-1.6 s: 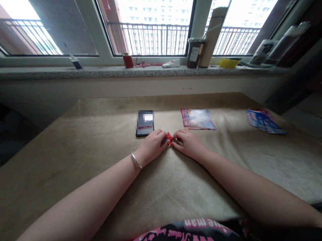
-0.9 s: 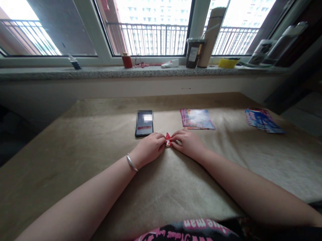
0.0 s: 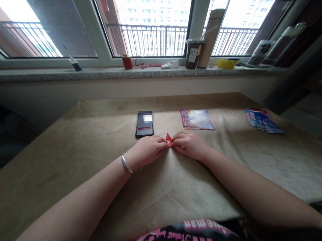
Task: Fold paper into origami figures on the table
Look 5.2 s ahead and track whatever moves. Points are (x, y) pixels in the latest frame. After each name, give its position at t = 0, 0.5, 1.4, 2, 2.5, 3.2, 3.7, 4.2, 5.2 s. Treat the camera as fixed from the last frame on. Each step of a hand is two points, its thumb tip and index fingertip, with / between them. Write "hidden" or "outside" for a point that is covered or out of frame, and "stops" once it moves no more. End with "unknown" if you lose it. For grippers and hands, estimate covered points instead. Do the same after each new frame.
red patterned origami paper: (169, 141) (169, 141) (170, 146) stops
left hand: (162, 149)/(170, 148) (165, 149)/(167, 150) (165, 149)/(170, 148) (168, 150)/(168, 150) (169, 149)/(168, 150) (166, 145)/(165, 148) stops

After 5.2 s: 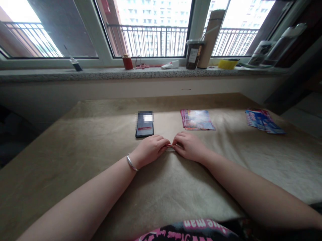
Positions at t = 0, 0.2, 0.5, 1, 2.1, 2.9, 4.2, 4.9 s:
left hand: (168, 147)/(168, 147) (167, 147)/(169, 149) (164, 147)/(166, 149) (171, 157)/(170, 147) (166, 144)/(169, 145) (167, 146)/(168, 148) (168, 148)/(167, 149) (169, 145)/(168, 145)

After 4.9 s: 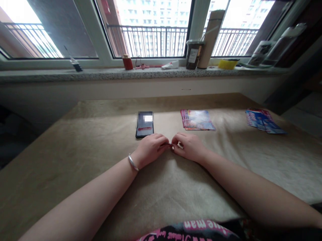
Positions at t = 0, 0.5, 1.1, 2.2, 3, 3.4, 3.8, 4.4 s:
red patterned origami paper: (170, 146) (170, 146) (168, 145) (168, 145) (167, 145) (168, 144) (167, 141) (167, 138)
left hand: (169, 146)/(168, 146) (169, 146)/(167, 147) (170, 146)/(166, 135) (169, 147)/(168, 150) (168, 141)/(168, 146) (168, 139)/(167, 142) (168, 141)/(169, 141) (169, 142)/(169, 142)

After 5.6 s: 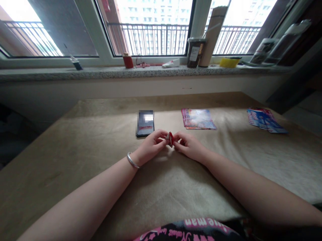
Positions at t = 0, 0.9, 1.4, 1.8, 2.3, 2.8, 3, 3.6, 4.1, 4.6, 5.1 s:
red patterned origami paper: (170, 139) (172, 144) (171, 145) (170, 144) (170, 145) (170, 147) (169, 147) (171, 148) (169, 145) (167, 142) (165, 140)
left hand: (171, 141)/(171, 139) (173, 147)/(172, 147) (170, 148)/(171, 149) (169, 147)/(169, 146) (170, 149)/(168, 147) (176, 146)/(171, 147) (174, 143)/(172, 148) (175, 147)/(172, 147) (174, 145)/(169, 148) (172, 144)/(166, 148) (174, 141)/(170, 144)

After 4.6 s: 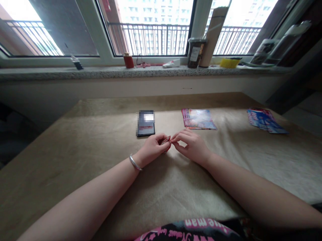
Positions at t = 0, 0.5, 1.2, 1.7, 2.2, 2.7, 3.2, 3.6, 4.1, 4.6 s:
red patterned origami paper: (167, 142) (165, 139) (164, 137) (169, 139) (171, 136) (171, 139) (172, 141) (173, 143) (174, 146) (173, 143)
left hand: (173, 144)/(166, 147) (174, 140)/(170, 143) (172, 139)/(169, 142) (173, 138)/(172, 140) (175, 141)/(175, 138) (172, 142)/(172, 143) (173, 142)/(173, 146) (172, 141)/(172, 148) (174, 146)/(173, 150) (173, 142)/(172, 142)
right hand: (175, 143)/(173, 145) (174, 141)/(175, 145) (172, 144)/(174, 145) (169, 146)/(171, 143) (173, 140)/(174, 141) (172, 143)/(176, 144) (175, 139)/(174, 139) (176, 138)/(175, 142) stops

